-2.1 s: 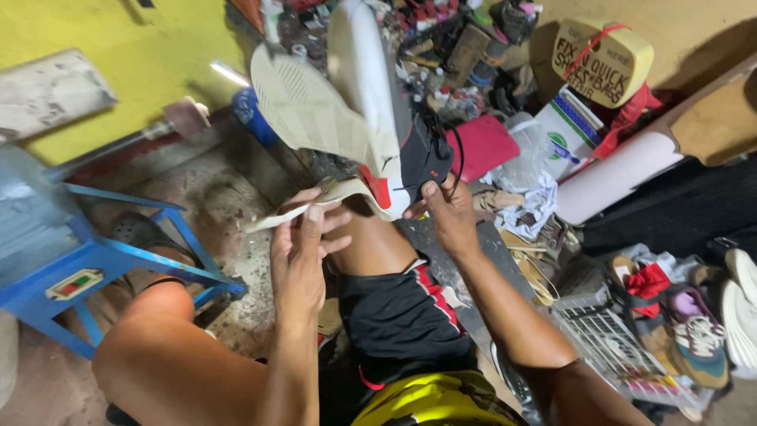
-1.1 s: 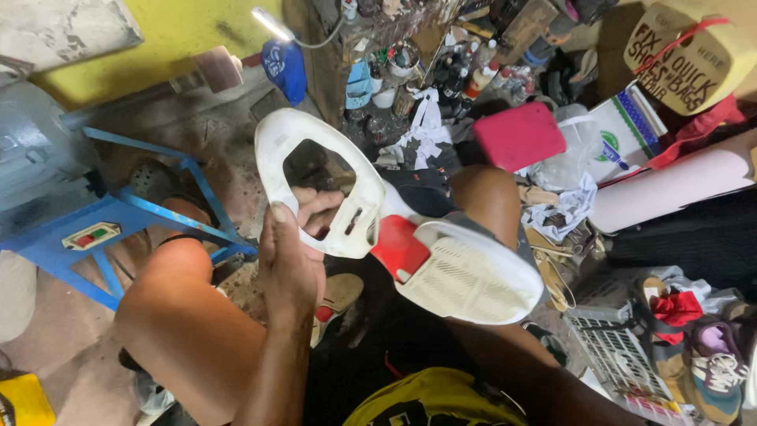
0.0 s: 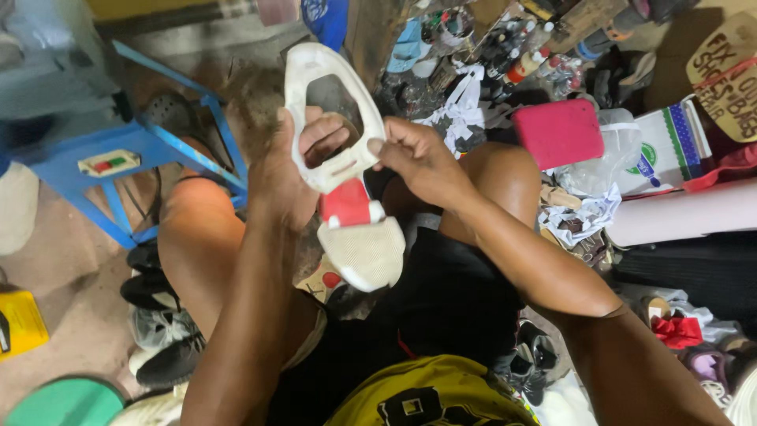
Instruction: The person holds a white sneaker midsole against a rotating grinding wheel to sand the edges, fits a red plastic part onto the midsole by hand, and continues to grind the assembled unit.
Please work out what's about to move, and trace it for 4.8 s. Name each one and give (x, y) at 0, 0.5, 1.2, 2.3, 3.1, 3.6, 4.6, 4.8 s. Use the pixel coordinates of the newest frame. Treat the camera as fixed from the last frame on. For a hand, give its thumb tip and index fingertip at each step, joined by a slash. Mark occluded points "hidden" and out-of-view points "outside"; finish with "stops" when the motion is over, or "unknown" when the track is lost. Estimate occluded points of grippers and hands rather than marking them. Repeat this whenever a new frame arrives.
white, red and black sneaker with peeling sole: (348, 201) (360, 166) (361, 173) (314, 130) (316, 104) (319, 103) (321, 106) (316, 102)
left hand: (277, 113)/(317, 112) (340, 178)/(295, 142) (350, 172)/(351, 156) (293, 118)/(280, 116) (284, 95)/(289, 104) (290, 85)/(295, 99) (292, 89)/(304, 103) (286, 84)/(299, 104)
right hand: (371, 144)/(362, 148) (394, 134)/(380, 138) (415, 140)/(403, 130) (348, 86)/(343, 98) (329, 60)/(321, 60) (339, 51)/(332, 56) (344, 40)/(340, 38) (339, 39)/(332, 36)

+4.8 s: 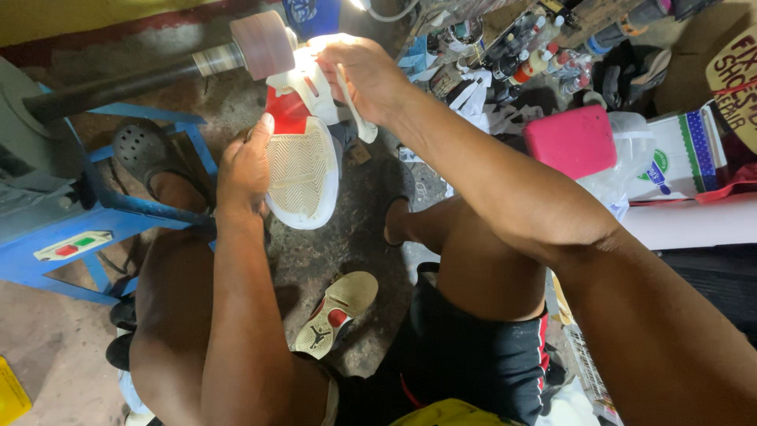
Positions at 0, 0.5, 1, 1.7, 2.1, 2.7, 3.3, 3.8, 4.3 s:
left hand: (264, 114)/(280, 131) (262, 115)/(273, 126) (273, 124)/(282, 130) (264, 125)/(275, 143) (262, 130)/(271, 138) (259, 127)/(277, 152) (262, 125)/(279, 149) (265, 131)/(277, 160) (257, 118)/(273, 131)
right hand: (320, 56)/(312, 53) (316, 55)/(302, 42) (324, 62)/(312, 51) (310, 62)/(301, 46) (323, 65)/(318, 72) (307, 62)/(300, 66) (306, 65)/(294, 69) (299, 70)/(292, 70) (310, 59)/(296, 53)

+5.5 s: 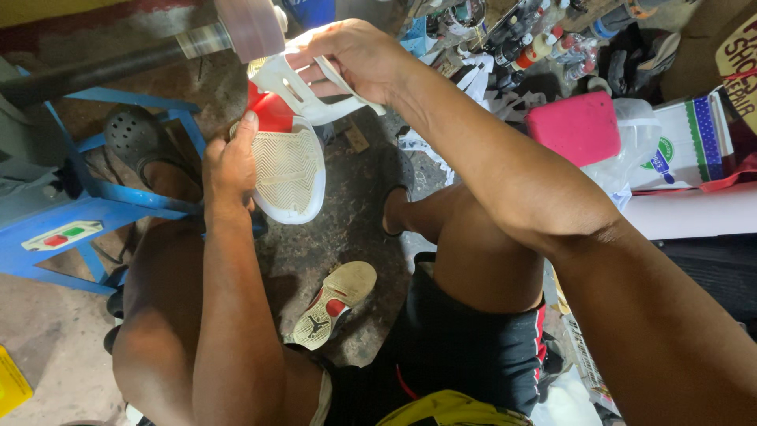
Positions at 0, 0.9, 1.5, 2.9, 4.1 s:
left hand: (248, 111)/(254, 119) (252, 111)/(265, 124) (249, 109)/(258, 129) (251, 91)/(264, 103) (252, 94)/(258, 103)

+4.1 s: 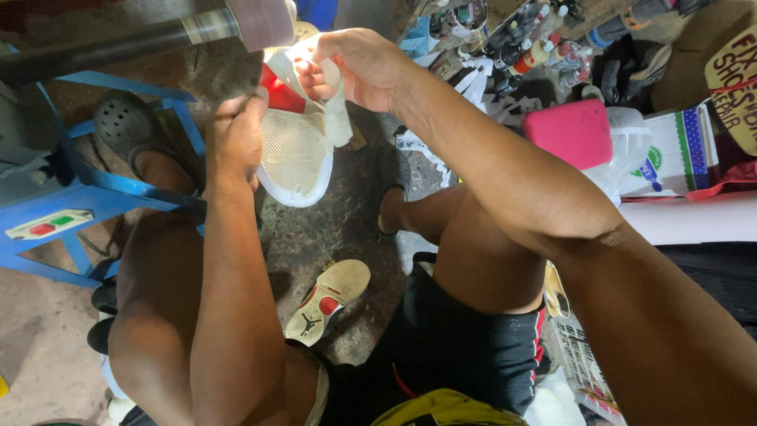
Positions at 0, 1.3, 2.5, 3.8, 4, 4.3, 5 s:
left hand: (259, 88)/(264, 97) (278, 93)/(262, 98) (262, 95)/(272, 105) (255, 84)/(253, 92) (263, 91)/(255, 90) (261, 97)/(249, 95) (262, 99)/(259, 102)
right hand: (316, 60)/(303, 58) (307, 89)/(323, 89) (326, 60)/(312, 36) (336, 64)/(319, 48) (322, 64)/(315, 45) (321, 74)/(309, 51) (322, 69)/(310, 42)

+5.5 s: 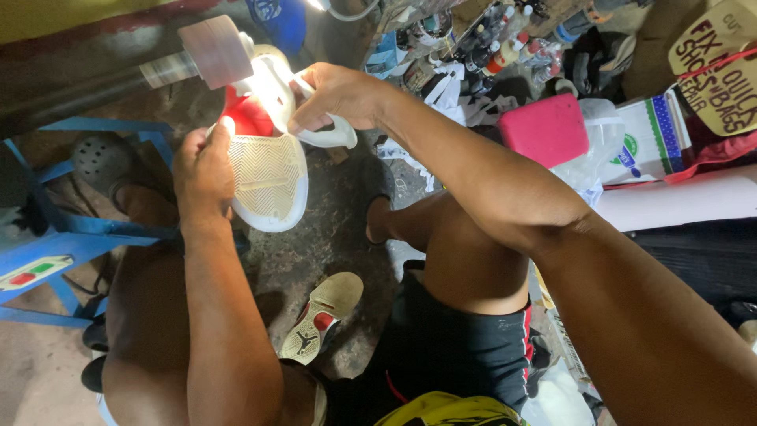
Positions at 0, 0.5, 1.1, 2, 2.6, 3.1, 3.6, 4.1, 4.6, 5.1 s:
white, red and black sneaker with peeling sole: (263, 135) (253, 120) (251, 115) (251, 124) (250, 127) (252, 124) (250, 127) (255, 121) (262, 131) (260, 132)
left hand: (222, 122)/(227, 131) (211, 113)/(231, 128) (207, 113)/(222, 117) (212, 127)/(232, 133) (207, 122)/(217, 123) (212, 119)/(222, 126) (207, 121)/(205, 114) (211, 109)/(205, 115) (220, 126)/(211, 125) (219, 118)/(213, 121)
right hand: (296, 129)/(291, 114) (261, 90)/(274, 86) (275, 82)/(267, 84) (273, 91)/(264, 87) (279, 97)/(271, 87) (284, 91)/(276, 90) (289, 93)/(275, 90) (293, 90)/(291, 95) (289, 80)/(276, 83) (287, 88)/(282, 92)

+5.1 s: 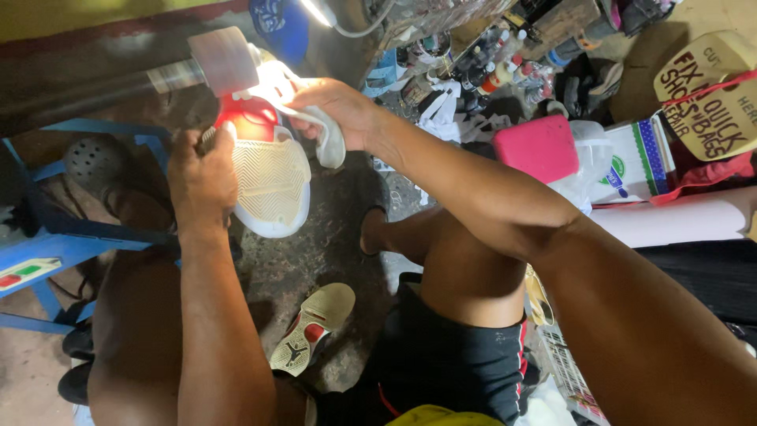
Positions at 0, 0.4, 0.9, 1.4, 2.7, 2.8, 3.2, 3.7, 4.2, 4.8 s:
white, red and black sneaker with peeling sole: (263, 140) (263, 129) (257, 141) (255, 139) (243, 138) (236, 135) (238, 133) (241, 142) (236, 135) (236, 137)
left hand: (223, 125)/(217, 127) (219, 119)/(223, 123) (216, 131)/(213, 133) (214, 131)/(217, 131) (201, 129)/(207, 134) (194, 130)/(205, 135) (193, 136)/(200, 132) (200, 140)/(209, 143) (191, 133)/(203, 131) (191, 132)/(203, 133)
right hand: (290, 99)/(285, 102) (287, 84)/(287, 104) (283, 98)/(289, 118) (278, 97)/(267, 98) (261, 116)/(247, 98) (252, 112)/(243, 91) (257, 106)/(251, 92) (263, 114)/(256, 111) (258, 110)/(247, 89) (257, 110)/(243, 89)

